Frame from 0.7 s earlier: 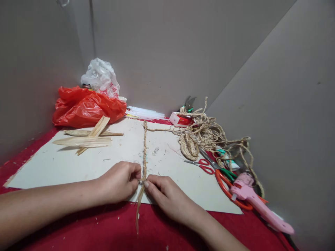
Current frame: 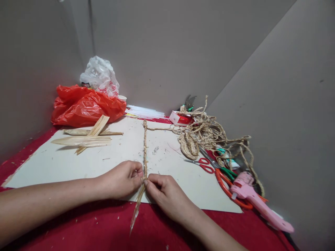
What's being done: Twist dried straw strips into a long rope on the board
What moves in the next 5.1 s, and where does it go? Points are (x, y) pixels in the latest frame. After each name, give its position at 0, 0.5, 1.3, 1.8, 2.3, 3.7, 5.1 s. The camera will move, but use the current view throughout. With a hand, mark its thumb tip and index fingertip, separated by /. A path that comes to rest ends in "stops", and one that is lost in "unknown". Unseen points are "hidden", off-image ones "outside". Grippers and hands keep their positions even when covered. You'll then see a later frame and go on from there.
left hand: (144, 181)/(141, 184) (140, 182)/(139, 186) (144, 177)/(147, 178) (147, 180)/(150, 181) (144, 185)/(147, 195) (149, 188)/(144, 195) (146, 187)/(147, 195)
right hand: (145, 182)/(148, 195) (144, 179)/(155, 193) (147, 179)/(147, 189) (147, 179)/(151, 191) (144, 184)/(146, 195) (142, 202)/(140, 215) (145, 178)/(149, 194)

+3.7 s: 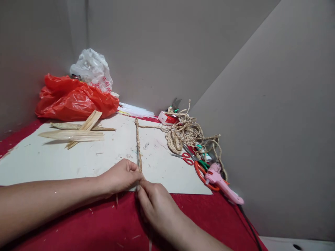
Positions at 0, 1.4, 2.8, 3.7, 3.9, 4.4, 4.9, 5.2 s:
pale dried straw strip: (72, 136) (72, 136) (72, 136) (72, 136) (72, 136) (76, 139) (76, 145) (84, 140)
left hand: (143, 177)/(139, 184) (140, 176)/(142, 184) (138, 174)/(139, 183) (94, 119)/(94, 122) (89, 114)/(85, 120) (91, 133)/(91, 133) (93, 140)/(94, 140) (108, 132)/(108, 131)
right hand: (137, 191)/(135, 203) (140, 169)/(143, 183) (139, 173)/(141, 186) (141, 171)/(144, 182) stops

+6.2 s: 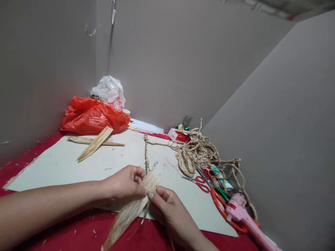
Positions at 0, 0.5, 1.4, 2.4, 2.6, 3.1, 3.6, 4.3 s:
pale dried straw strip: (131, 211) (134, 212) (138, 210) (135, 211) (136, 214) (133, 212) (138, 210) (143, 204)
left hand: (147, 196)/(146, 186) (148, 197)/(148, 187) (159, 197)/(154, 184) (152, 191)/(147, 191) (151, 196)/(149, 194) (150, 191)/(147, 189) (150, 190)/(148, 187) (151, 180)/(144, 181)
right hand: (147, 191)/(149, 202) (149, 191)/(143, 193) (147, 191)/(142, 189) (142, 196)/(140, 195) (141, 195)/(138, 196) (140, 194)/(135, 195) (141, 193)/(139, 201) (149, 188)/(145, 197)

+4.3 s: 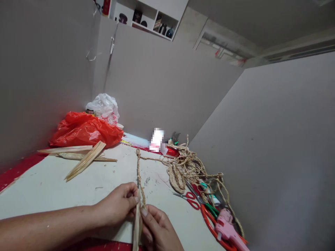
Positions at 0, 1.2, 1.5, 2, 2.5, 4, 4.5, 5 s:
pale dried straw strip: (137, 227) (143, 239) (142, 248) (141, 242) (143, 248) (139, 237) (138, 236) (140, 240)
left hand: (144, 200)/(137, 201) (147, 206)/(141, 207) (145, 215)/(139, 215) (138, 218)/(137, 216) (140, 218)/(140, 217) (140, 216)/(135, 223) (139, 216)/(134, 226) (143, 216)/(135, 223)
right hand: (143, 208)/(138, 219) (143, 208)/(138, 217) (142, 212)/(138, 227) (142, 211)/(139, 226) (139, 212)/(138, 226) (134, 217)/(133, 232) stops

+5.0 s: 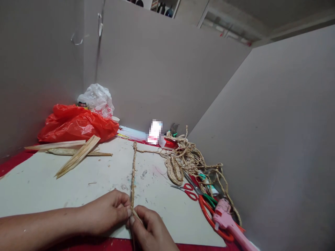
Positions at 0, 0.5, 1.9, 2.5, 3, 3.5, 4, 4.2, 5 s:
pale dried straw strip: (133, 236) (134, 240) outside (133, 243) (136, 245) (145, 241) (142, 239) (135, 238) (129, 236)
left hand: (136, 211)/(128, 218) (137, 213)/(128, 219) (134, 210)/(129, 214) (133, 199)/(128, 202) (136, 202)/(130, 204) (138, 212)/(132, 214) (130, 202)/(129, 206) (134, 200)/(130, 204) (132, 220)/(132, 213)
right hand: (127, 213)/(127, 226) (128, 212)/(129, 227) (131, 210)/(135, 225) (130, 213)/(133, 227) (131, 211)/(136, 223) (138, 211)/(138, 217) (137, 209)/(137, 219) (135, 208)/(135, 219) (132, 209)/(136, 226)

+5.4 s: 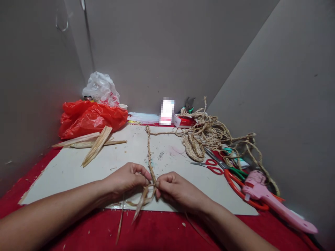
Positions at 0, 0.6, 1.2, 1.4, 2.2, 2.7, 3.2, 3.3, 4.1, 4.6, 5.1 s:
pale dried straw strip: (141, 202) (142, 200) (152, 180) (151, 182) (142, 212) (149, 215) (145, 212) (146, 212) (154, 208) (157, 208) (158, 209)
left hand: (147, 185)/(152, 180) (142, 163)/(138, 171) (155, 179)/(148, 180) (154, 179)/(147, 180) (158, 184)/(151, 180) (156, 191)/(151, 182) (157, 185)/(151, 181) (158, 182)/(151, 181) (157, 180)/(149, 181) (151, 181)/(151, 180) (154, 177)/(151, 179)
right hand: (157, 186)/(158, 199) (155, 183)/(157, 195) (154, 179)/(160, 192) (154, 177)/(161, 191) (152, 181)/(160, 193) (149, 186)/(158, 199) (147, 187)/(147, 199) (147, 186)/(145, 196) (147, 185)/(143, 196) (150, 181)/(147, 197) (153, 180)/(150, 196)

